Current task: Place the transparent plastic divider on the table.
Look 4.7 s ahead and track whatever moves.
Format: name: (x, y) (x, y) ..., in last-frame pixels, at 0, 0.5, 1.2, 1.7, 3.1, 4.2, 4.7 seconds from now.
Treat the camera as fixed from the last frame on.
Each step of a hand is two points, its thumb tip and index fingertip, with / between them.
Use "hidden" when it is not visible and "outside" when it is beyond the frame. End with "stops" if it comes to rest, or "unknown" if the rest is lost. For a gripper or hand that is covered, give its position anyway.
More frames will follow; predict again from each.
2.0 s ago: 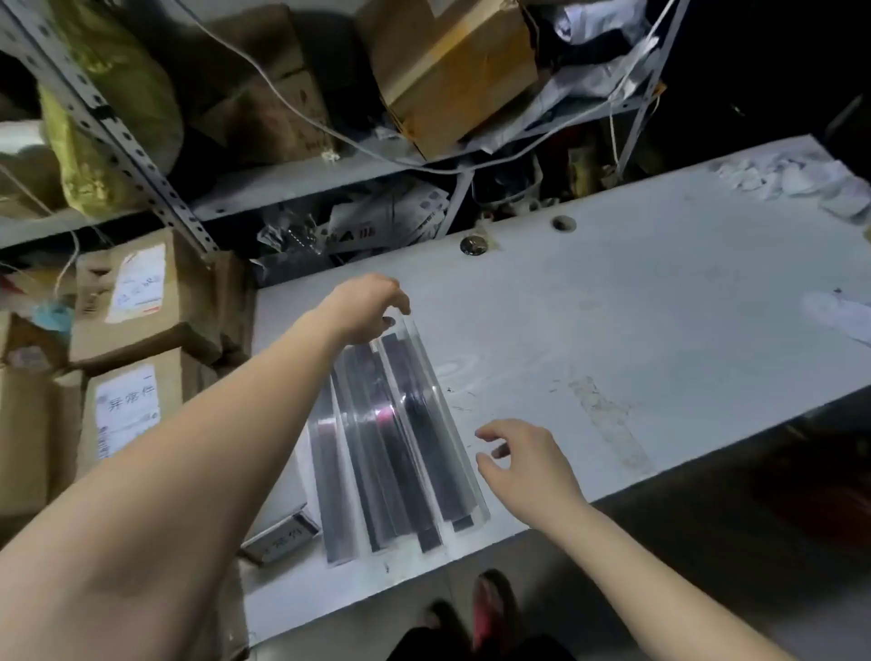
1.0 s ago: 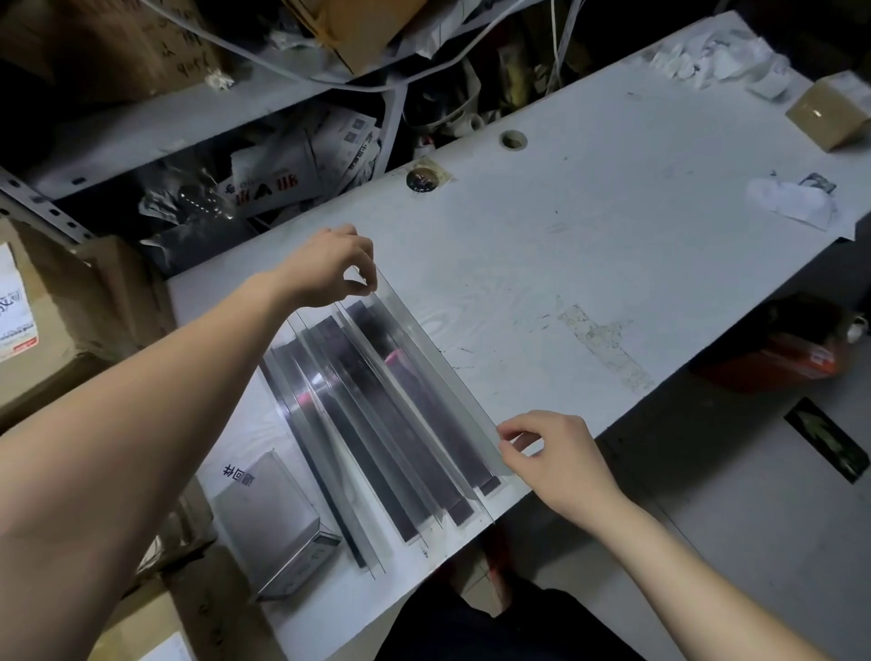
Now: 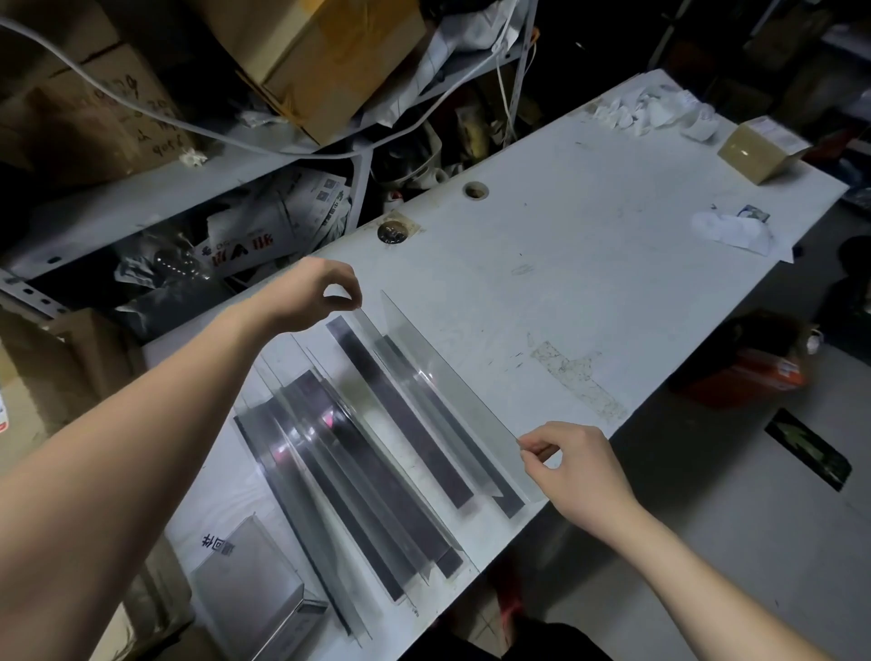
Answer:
clear plastic divider with black strip: (429, 413) (511, 363) (666, 257) (668, 199) (659, 189) (638, 188) (638, 188)
left hand: (352, 310)/(355, 312) (430, 252)/(435, 253) (582, 161)/(583, 161) (602, 116)/(606, 116) (592, 113)/(598, 109) (587, 154)/(566, 129) (534, 310)/(484, 282)
right hand: (527, 453)/(516, 447) (612, 404)/(601, 402) (754, 288)/(746, 286) (753, 226)/(747, 221) (752, 218)/(749, 210) (723, 187)/(709, 166) (664, 257)/(637, 227)

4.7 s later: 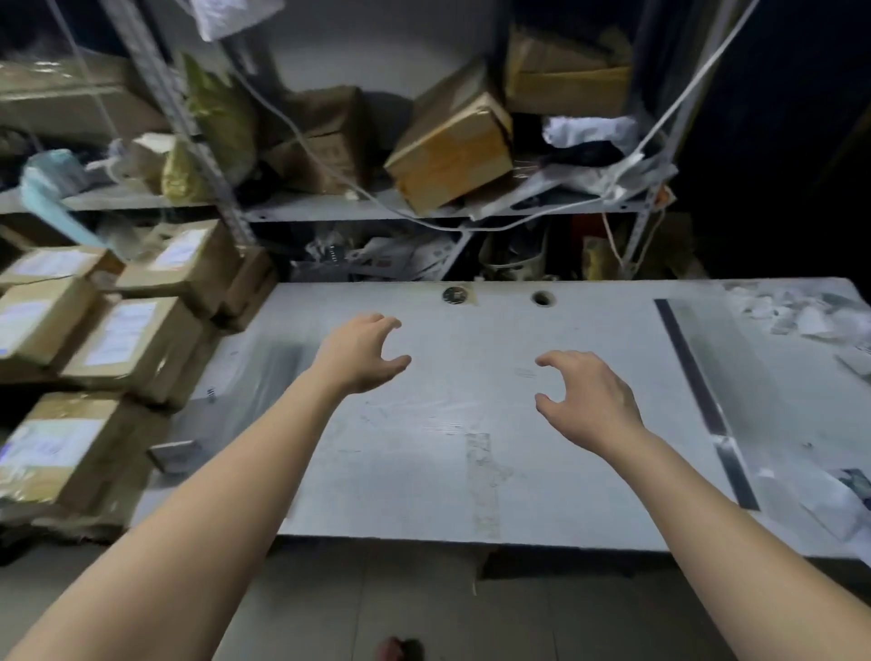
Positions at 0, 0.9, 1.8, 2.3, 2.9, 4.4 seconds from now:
clear plastic divider with black strip: hidden (251, 415) (273, 403) (276, 402) (289, 400) (556, 379)
left hand: (403, 357)/(393, 324) (252, 344)/(263, 336) (306, 323)/(307, 320) (304, 313)/(302, 316) (311, 314)/(312, 316) (529, 275)/(531, 273)
right hand: (537, 388)/(536, 354) (287, 425)/(300, 396) (267, 459)/(278, 453) (264, 472)/(268, 469) (295, 469)/(288, 465) (624, 466)/(618, 460)

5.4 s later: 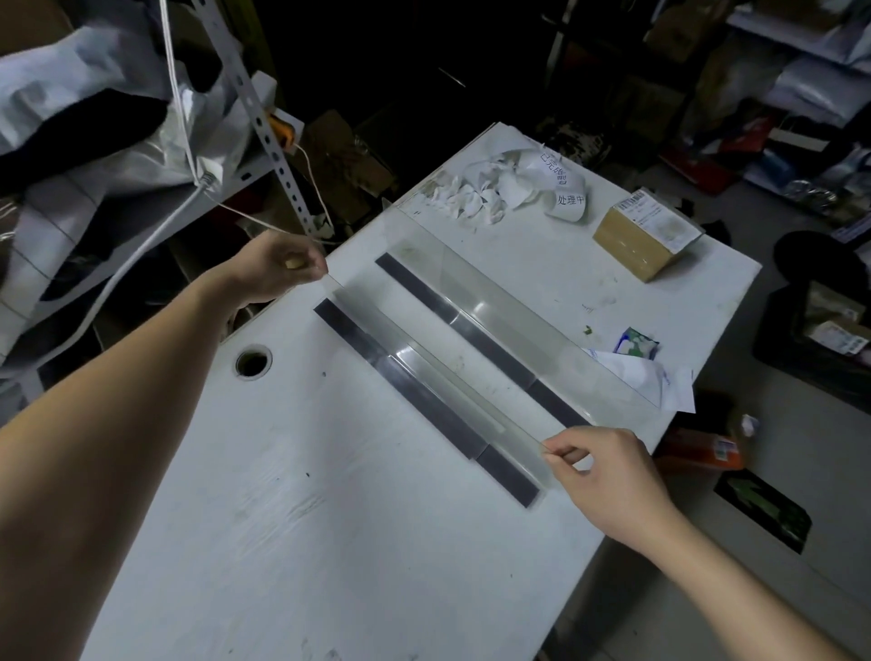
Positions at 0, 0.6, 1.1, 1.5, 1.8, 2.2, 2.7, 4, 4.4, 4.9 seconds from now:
clear plastic divider with black strip: (430, 395) (397, 466) (380, 475) (386, 466) (382, 469) (382, 468) (383, 470) (389, 460) stops
left hand: (317, 279)/(319, 279) (256, 345)/(260, 346) (251, 346)/(254, 345) (253, 336)/(256, 335) (250, 342)/(253, 337) (249, 339)/(254, 330) (243, 337)/(247, 316) outside outside outside
right hand: (550, 464)/(542, 455) (526, 564)/(516, 551) (512, 585)/(500, 578) (505, 568)/(494, 558) (501, 574)/(491, 560) (499, 578)/(489, 573) (495, 581)/(493, 565) outside outside outside

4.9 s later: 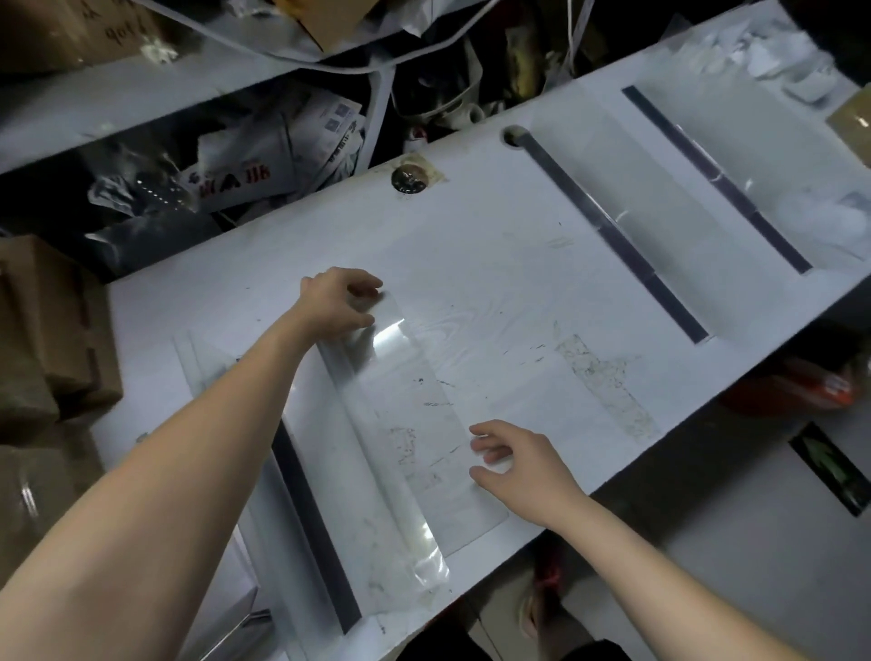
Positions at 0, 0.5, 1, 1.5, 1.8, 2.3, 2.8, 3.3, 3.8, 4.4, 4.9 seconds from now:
clear plastic divider with black strip: (406, 443) (410, 440) (414, 439) (383, 443) (381, 440) (377, 447) (384, 438) (433, 425) (507, 395) (549, 374) (528, 363)
clear plastic divider with black strip: (313, 518) (313, 518) (313, 518) (313, 518) (313, 518) (313, 518) (313, 518) (335, 460) (421, 348) (483, 304) (472, 282)
left hand: (370, 320)/(377, 287) (380, 323)/(380, 297) (371, 327)/(378, 306) (326, 318)/(334, 311) (283, 359)/(300, 351) (295, 367)/(323, 337) (298, 357)/(309, 343) (286, 299)/(289, 298) (312, 232)/(316, 231) (394, 175)/(395, 175) (408, 149)/(410, 151)
right hand: (473, 469)/(473, 426) (472, 471)/(469, 428) (473, 473)/(470, 432) (462, 479)/(462, 474) (459, 480)/(459, 476) (452, 487)/(451, 487) (465, 478)/(464, 478) (510, 458)/(508, 459) (576, 429)/(574, 430) (618, 387)/(617, 390) (595, 383)/(594, 383)

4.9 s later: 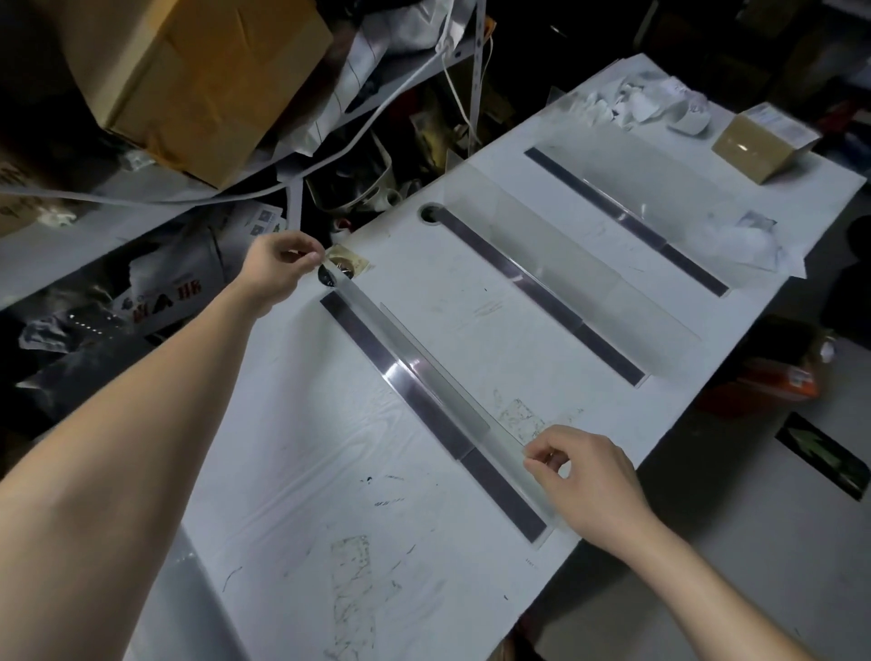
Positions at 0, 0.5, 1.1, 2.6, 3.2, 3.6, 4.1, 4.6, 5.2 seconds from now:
clear plastic divider with black strip: (470, 443) (464, 442) (463, 434) (473, 425) stops
clear plastic divider with black strip: (188, 600) (188, 600) (188, 600) (188, 600) (188, 600) (236, 635) (236, 617) (305, 574) (324, 541)
left hand: (319, 256)/(322, 256) (321, 254)/(327, 247) (315, 253)/(316, 249) (48, 543)/(62, 524) (71, 612)/(93, 568) (90, 565)/(95, 561) (77, 532)/(78, 535) (125, 488)/(128, 489) (164, 425)/(167, 429)
right hand: (530, 461)/(527, 462) (517, 472)/(517, 471) (516, 472)/(513, 467) (371, 640)/(355, 624) outside outside outside outside outside

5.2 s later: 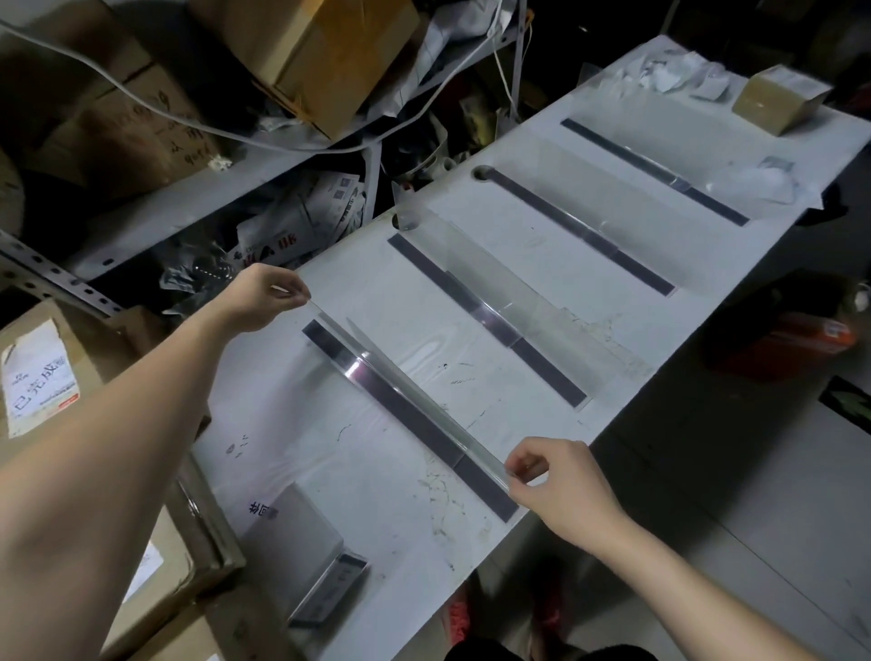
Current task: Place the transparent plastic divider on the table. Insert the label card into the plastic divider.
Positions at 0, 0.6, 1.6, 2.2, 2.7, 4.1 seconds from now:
clear plastic divider with black strip: (411, 413) (379, 402) (377, 393) (385, 389) stops
left hand: (305, 299)/(307, 301) (289, 273)/(292, 273) (293, 266)/(295, 261) (298, 263)/(301, 253) (295, 265)/(292, 243) (304, 613)/(305, 596)
right hand: (508, 483)/(504, 480) (453, 482)/(448, 479) (452, 469)/(447, 470) (462, 467)/(457, 466) (456, 467)/(454, 463) (373, 564)/(353, 560)

